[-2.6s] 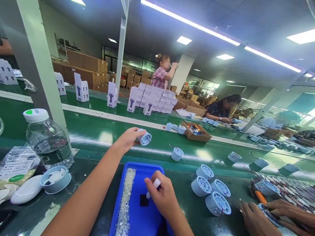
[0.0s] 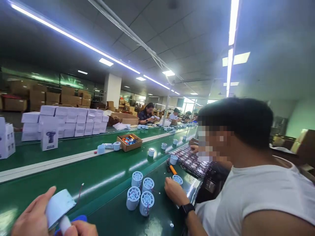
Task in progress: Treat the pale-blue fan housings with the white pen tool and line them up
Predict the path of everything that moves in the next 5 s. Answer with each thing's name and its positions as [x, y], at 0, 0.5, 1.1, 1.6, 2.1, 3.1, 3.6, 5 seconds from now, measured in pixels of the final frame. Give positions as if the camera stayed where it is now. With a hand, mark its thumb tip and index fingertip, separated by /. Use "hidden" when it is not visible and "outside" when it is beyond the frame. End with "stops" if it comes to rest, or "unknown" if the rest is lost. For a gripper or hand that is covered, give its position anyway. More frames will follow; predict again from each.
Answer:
white pen tool: [64, 224] [76, 210] [68, 221] outside outside outside outside outside
pale-blue fan housing: hidden [72, 192] [31, 202] outside stops
right hand: [122, 192]/[118, 192] [164, 172]/[157, 177] [65, 230]/outside outside outside outside outside outside

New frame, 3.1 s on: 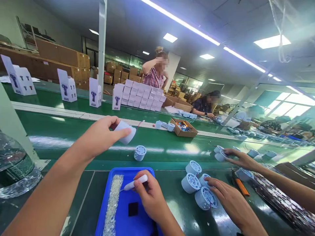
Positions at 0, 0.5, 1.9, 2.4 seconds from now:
white pen tool: [136, 182] [154, 193] [159, 190] [153, 189]
pale-blue fan housing: [125, 132] [113, 127] [120, 131] [121, 135]
left hand: [131, 129]/[124, 130] [122, 124]/[116, 126] [128, 125]/[121, 126] [130, 125]/[126, 130]
right hand: [136, 181]/[135, 183] [149, 178]/[155, 192] [154, 176]/[162, 190] [148, 177]/[155, 192]

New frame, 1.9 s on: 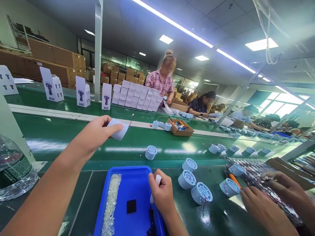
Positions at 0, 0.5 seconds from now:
right hand: [151, 173]/[159, 186] [146, 174]/[153, 188]

